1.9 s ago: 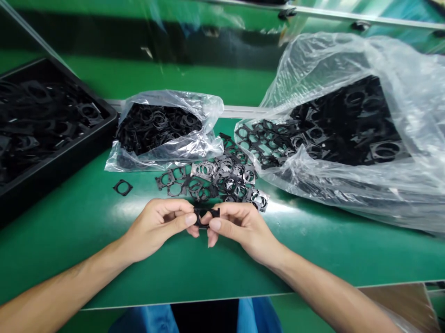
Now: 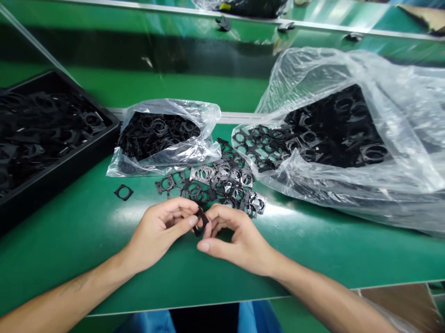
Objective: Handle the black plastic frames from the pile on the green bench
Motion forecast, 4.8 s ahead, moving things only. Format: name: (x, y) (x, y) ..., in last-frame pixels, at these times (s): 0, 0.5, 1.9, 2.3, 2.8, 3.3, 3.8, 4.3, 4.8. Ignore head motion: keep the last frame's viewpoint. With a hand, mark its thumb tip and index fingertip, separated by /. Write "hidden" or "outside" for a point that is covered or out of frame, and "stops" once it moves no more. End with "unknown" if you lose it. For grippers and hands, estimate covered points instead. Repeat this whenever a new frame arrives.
left hand: (200, 219)/(199, 214) (197, 214)/(196, 212) (199, 219)/(199, 226) (198, 217)/(198, 219) (199, 219)/(198, 225) (199, 218)/(204, 216) (196, 222)/(195, 224) (199, 223)/(199, 221) (197, 218)/(197, 220)
right hand: (195, 236)/(205, 236) (206, 217)/(209, 221) (202, 220)/(205, 231) (207, 216)/(208, 227) (207, 217)/(205, 231) (205, 215)/(203, 228) (194, 219)/(197, 219) (197, 219)/(202, 217) (198, 221)/(205, 218)

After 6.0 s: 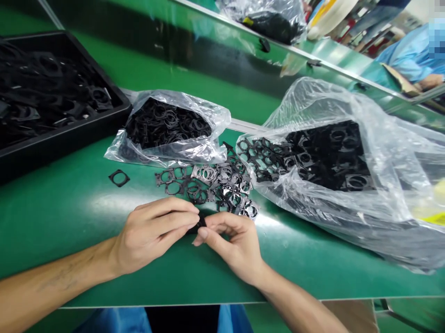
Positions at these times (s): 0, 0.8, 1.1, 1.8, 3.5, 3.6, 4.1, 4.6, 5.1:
black plastic frame assembly: (200, 223) (199, 224) (198, 225) (203, 213) hidden hidden hidden hidden hidden
square black plastic ring frame: (119, 178) (119, 178) (119, 178) (119, 178) (119, 178) (119, 178) (119, 179) (208, 203) (210, 202)
black plastic frame plate: hidden hidden hidden hidden hidden hidden (232, 197) (235, 207) (225, 203)
left hand: (189, 216)/(200, 221) (190, 218)/(196, 223) (191, 217)/(196, 222) (196, 215)/(197, 210) outside (29, 83)/(47, 96) (125, 185)/(119, 182) (201, 199)/(208, 199) (199, 199)/(205, 195)
right hand: (196, 230)/(200, 232) (195, 228)/(200, 232) (195, 228)/(199, 233) (207, 215)/(205, 220) (232, 197)/(227, 193) (231, 196)/(227, 192) (233, 199)/(226, 196) (234, 211)/(230, 197) (226, 209)/(230, 205)

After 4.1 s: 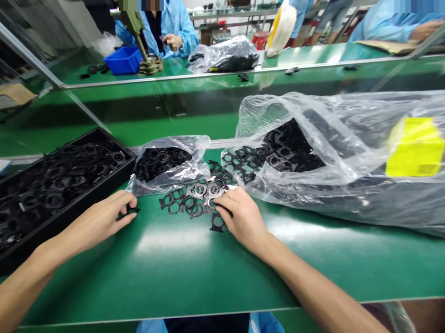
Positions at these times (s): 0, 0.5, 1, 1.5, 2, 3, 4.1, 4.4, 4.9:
square black plastic ring frame: (131, 209) (193, 209) (195, 209) (193, 215) stops
black plastic frame plate: (218, 203) (211, 206) (202, 205) (196, 214) (198, 215) (198, 217) (197, 215) (196, 217) (196, 219)
left hand: (135, 212)/(132, 211) (183, 206)/(192, 206) (186, 208)/(191, 204) (187, 222)/(191, 226) (189, 223)/(194, 223) (191, 223)/(196, 221) (189, 218)/(189, 209) (187, 217)/(189, 213) (187, 217)/(188, 217)
right hand: (219, 204)/(213, 203) (208, 209)/(208, 200) (200, 208)/(209, 206) (188, 221)/(201, 220) (189, 220)/(200, 222) (190, 221)/(199, 225) (192, 218)/(198, 218) (198, 218)/(197, 221) (196, 221)/(195, 224)

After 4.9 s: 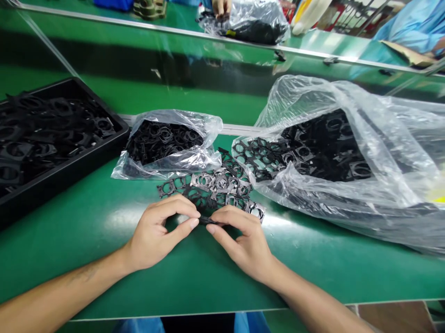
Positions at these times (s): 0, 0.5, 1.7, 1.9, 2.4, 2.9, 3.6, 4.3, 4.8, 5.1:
right hand: (207, 224)/(206, 227) (211, 219)/(214, 236) (209, 219)/(208, 225) (209, 221)/(208, 226) (209, 220)/(206, 232) (208, 223)/(209, 236) (206, 228)/(210, 241) (208, 226)/(211, 239) (204, 226)/(209, 240) (206, 224)/(213, 236)

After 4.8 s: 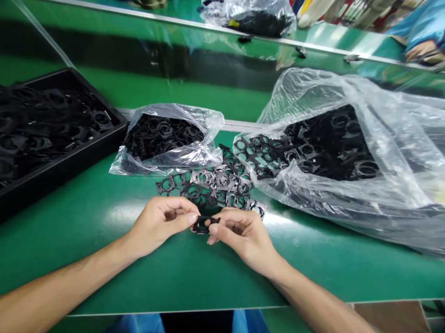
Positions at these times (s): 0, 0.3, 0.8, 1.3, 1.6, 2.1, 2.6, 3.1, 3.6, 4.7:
square black plastic ring frame: (205, 224) (208, 221) (207, 219) (206, 218) (206, 219) (209, 215) (208, 218) stops
black plastic frame plate: (207, 224) (210, 221) (209, 219) (209, 219) (208, 219) (210, 215) (209, 218) stops
left hand: (200, 215)/(199, 221) (200, 220)/(202, 218) (200, 214)/(200, 211) (200, 213)/(199, 212) (200, 213)/(199, 213) (203, 217)/(203, 214) (203, 218)/(205, 224) (202, 218)/(198, 229) (201, 219)/(194, 234) (203, 223)/(203, 223)
right hand: (205, 225)/(209, 238) (206, 222)/(213, 234) (212, 219)/(206, 223) (209, 223)/(208, 224) (209, 222)/(207, 218) (213, 216)/(218, 219) (212, 216)/(212, 228) (212, 215)/(211, 236) (211, 215)/(212, 232) (214, 215)/(209, 231)

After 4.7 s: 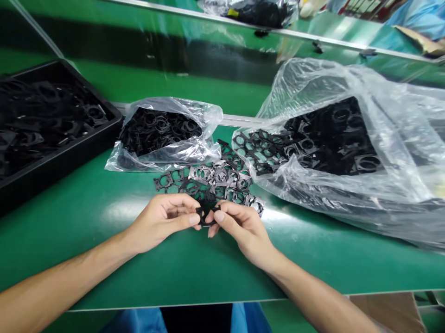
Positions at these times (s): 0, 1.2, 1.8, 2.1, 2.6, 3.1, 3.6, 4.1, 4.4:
left hand: (202, 219)/(202, 219) (202, 217)/(203, 212) (201, 214)/(200, 209) (201, 214)/(202, 213) (203, 219)/(201, 228) (202, 219)/(198, 227) (202, 218)/(202, 216) (202, 220)/(201, 223) (202, 222)/(201, 218)
right hand: (212, 211)/(208, 227) (200, 227)/(204, 228) (208, 220)/(203, 219) (211, 216)/(207, 219) (209, 216)/(211, 221) (210, 217)/(211, 229) (210, 215)/(211, 229) (209, 221)/(210, 219) (210, 218)/(210, 216)

